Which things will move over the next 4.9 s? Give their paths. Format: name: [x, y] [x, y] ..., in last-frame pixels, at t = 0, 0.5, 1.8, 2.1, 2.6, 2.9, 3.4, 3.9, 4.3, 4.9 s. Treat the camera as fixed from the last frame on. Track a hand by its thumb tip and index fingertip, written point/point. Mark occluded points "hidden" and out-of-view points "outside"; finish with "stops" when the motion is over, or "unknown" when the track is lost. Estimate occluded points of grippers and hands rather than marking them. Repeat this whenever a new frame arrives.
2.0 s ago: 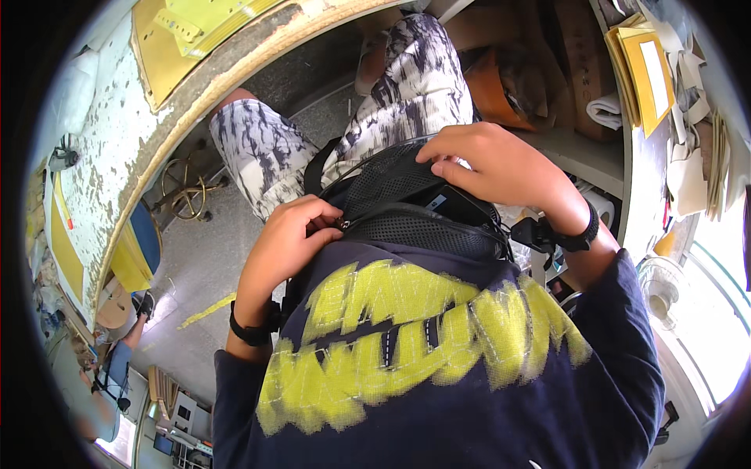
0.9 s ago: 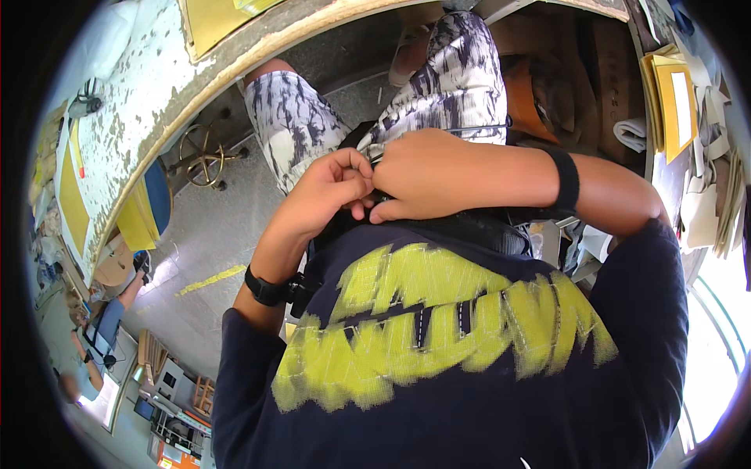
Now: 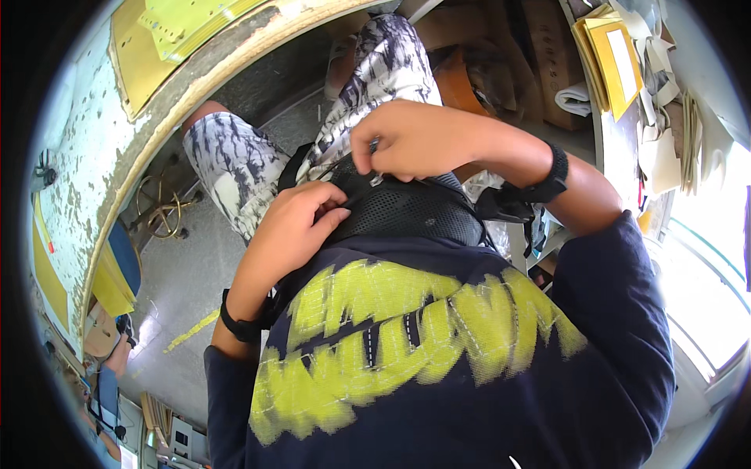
left hand: [344, 216]/[339, 203] [335, 211]/[329, 201] [423, 205]/[422, 197] [329, 122]/[331, 115] [372, 204]/[375, 178] [404, 201]/[402, 188] [447, 221]/[444, 209] [472, 157]/[482, 147] unknown
right hand: [378, 167]/[374, 172] [493, 213]/[485, 213] [520, 196]/[508, 193] outside [403, 186]/[390, 177] [422, 192]/[416, 188] [463, 213]/[459, 211] [481, 231]/[472, 234] [643, 7]/outside unknown

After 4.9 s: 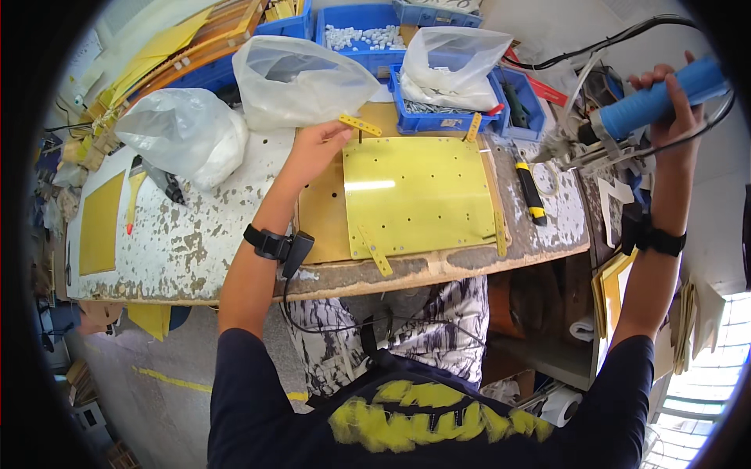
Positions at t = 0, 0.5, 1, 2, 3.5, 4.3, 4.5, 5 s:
blue electric screwdriver: [651, 106] outside outside outside [619, 118] [647, 199] [644, 203] [625, 177]
metal pin with yellow T-handle: [360, 124] [357, 130] [366, 124] hidden [270, 166] [501, 234] [516, 218] [440, 103]
metal pin with yellow T-handle: [501, 234] [501, 234] [501, 234] [501, 234] [501, 234] [491, 219] [501, 209] [424, 88]
left hand: [347, 134]/[349, 127] [365, 143]/[369, 140] [370, 135]/[374, 131] [338, 119]/[339, 123] [281, 174]/[283, 174] [492, 236]/[489, 223] [501, 227]/[499, 215] [435, 107]/[433, 108]
right hand: [666, 77]/[667, 50] outside outside outside [661, 13]/[657, 11] [651, 188]/[660, 148] [649, 192]/[658, 150] [609, 154]/[631, 114]

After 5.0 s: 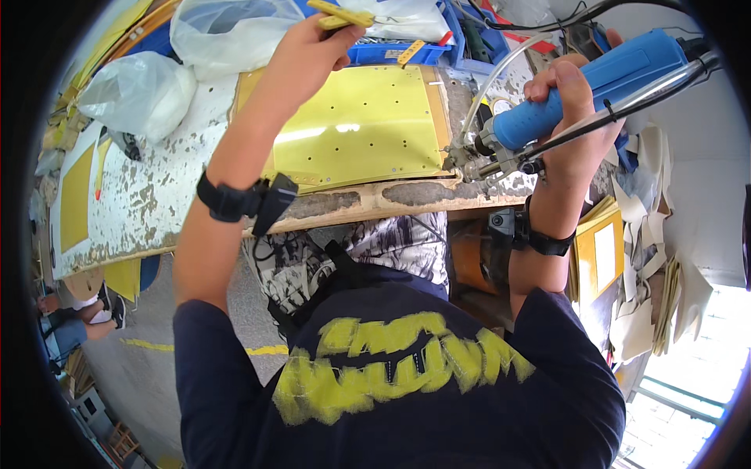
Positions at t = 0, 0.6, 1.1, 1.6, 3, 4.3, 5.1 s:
blue electric screwdriver: [581, 94] [583, 88] [572, 79] [634, 83] outside outside outside
metal pin with yellow T-handle: [338, 21] [379, 33] [404, 38] [406, 4] [238, 89] [232, 89] [231, 87]
metal pin with yellow T-handle: [340, 13] [381, 34] [405, 38] [406, 2] [241, 93] [237, 94] [233, 95]
metal pin with yellow T-handle: [410, 53] [410, 53] [408, 55] [417, 17] [241, 97] [238, 99] [233, 101]
left hand: [354, 30]/[356, 33] [387, 61]/[383, 55] [407, 73]/[410, 52] [425, 36]/[412, 26] [248, 101]/[244, 91] stops
right hand: [556, 64]/[595, 31] [553, 63]/[594, 27] [530, 67]/[566, 23] [628, 51]/[639, 21] outside outside outside

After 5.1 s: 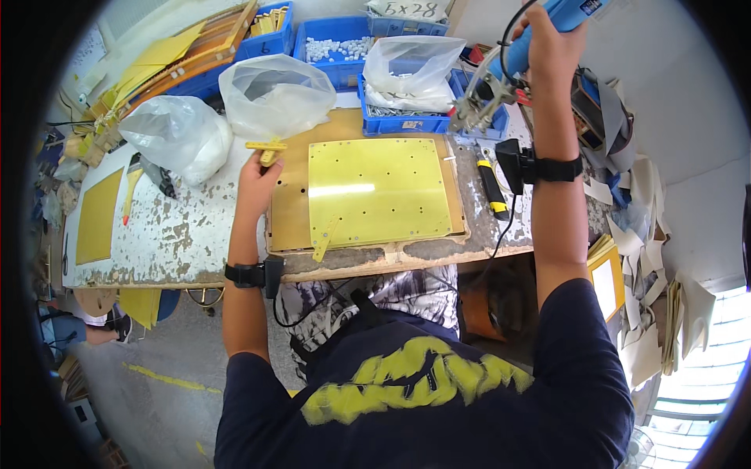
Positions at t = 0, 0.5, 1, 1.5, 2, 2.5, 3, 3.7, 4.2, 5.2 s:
blue electric screwdriver: [546, 29] [560, 69] [599, 160] [533, 42] [516, 48] [511, 49] [520, 52] [516, 52] [509, 47] [608, 147]
metal pin with yellow T-handle: [266, 145] [273, 181] stops
metal pin with yellow T-handle: [269, 154] [277, 184] stops
metal pin with yellow T-handle: [268, 158] [281, 179] [298, 178] stops
left hand: [281, 161]/[279, 147] [271, 184]/[271, 162] [420, 268]/[417, 258] [281, 214]/[283, 206] [286, 235]/[286, 229] [289, 239]/[288, 234] [288, 239]/[288, 234] [288, 240]/[288, 235] [287, 238]/[287, 233] [327, 248]/[322, 235]
right hand: [532, 5]/[544, 4] [539, 44]/[556, 33] [644, 157]/[615, 59] [507, 23]/[536, 22] [486, 32]/[514, 31] [478, 36]/[504, 26] [495, 30]/[511, 25] [486, 28]/[506, 21] [480, 31]/[495, 25] [618, 135]/[632, 124]

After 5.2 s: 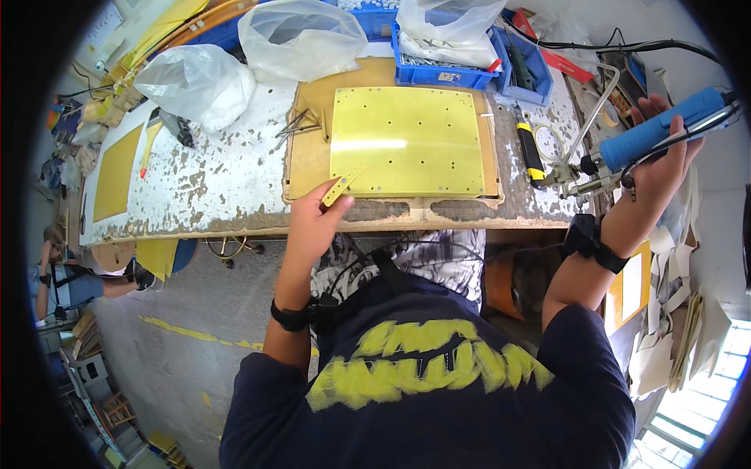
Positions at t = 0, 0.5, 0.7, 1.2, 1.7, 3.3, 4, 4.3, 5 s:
blue electric screwdriver: [657, 131] [650, 137] [645, 137] [664, 142] [681, 149] stops
metal pin with yellow T-handle: [339, 189] [287, 142] [283, 131] hidden hidden [297, 136] stops
left hand: [349, 199]/[345, 184] [301, 152]/[303, 140] [275, 143]/[276, 130] [378, 191]/[384, 158] [509, 284]/[523, 252] [321, 178]/[325, 167] [315, 166]/[315, 157] [316, 166]/[317, 158] [322, 166]/[322, 153]
right hand: [672, 117]/[685, 111] [652, 139]/[652, 122] [648, 139]/[650, 115] [583, 223]/[622, 210] [509, 299]/[514, 287] [500, 166]/[494, 151] [494, 172]/[490, 156] stops

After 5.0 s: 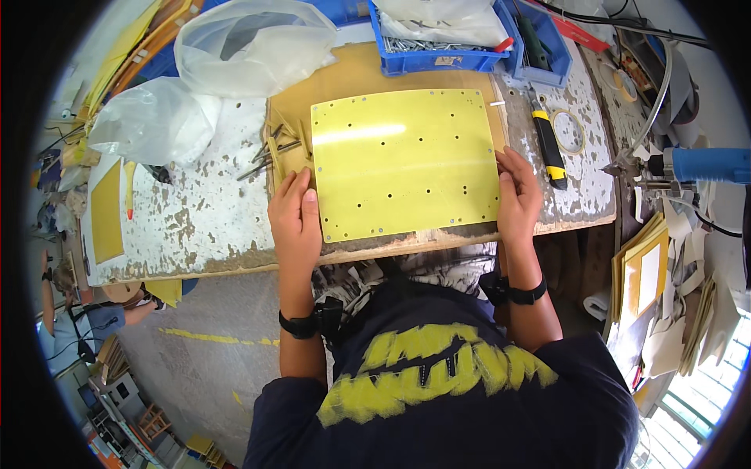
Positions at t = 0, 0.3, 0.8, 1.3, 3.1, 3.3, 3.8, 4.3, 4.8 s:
yellow-green perforated board stack: [404, 163] [406, 161] [422, 183] [482, 211] [606, 402] [607, 392] stops
left hand: [309, 191]/[307, 173] [322, 194]/[313, 170] [311, 223]/[313, 199] [329, 205]/[326, 167] unknown
right hand: [507, 173]/[505, 151] [506, 174]/[501, 151] [492, 219]/[504, 187] [544, 266]/[565, 222] [584, 403]/[579, 396] [575, 416]/[573, 423] [621, 360]/[627, 358] [618, 309]/[616, 309] [618, 320]/[615, 313]

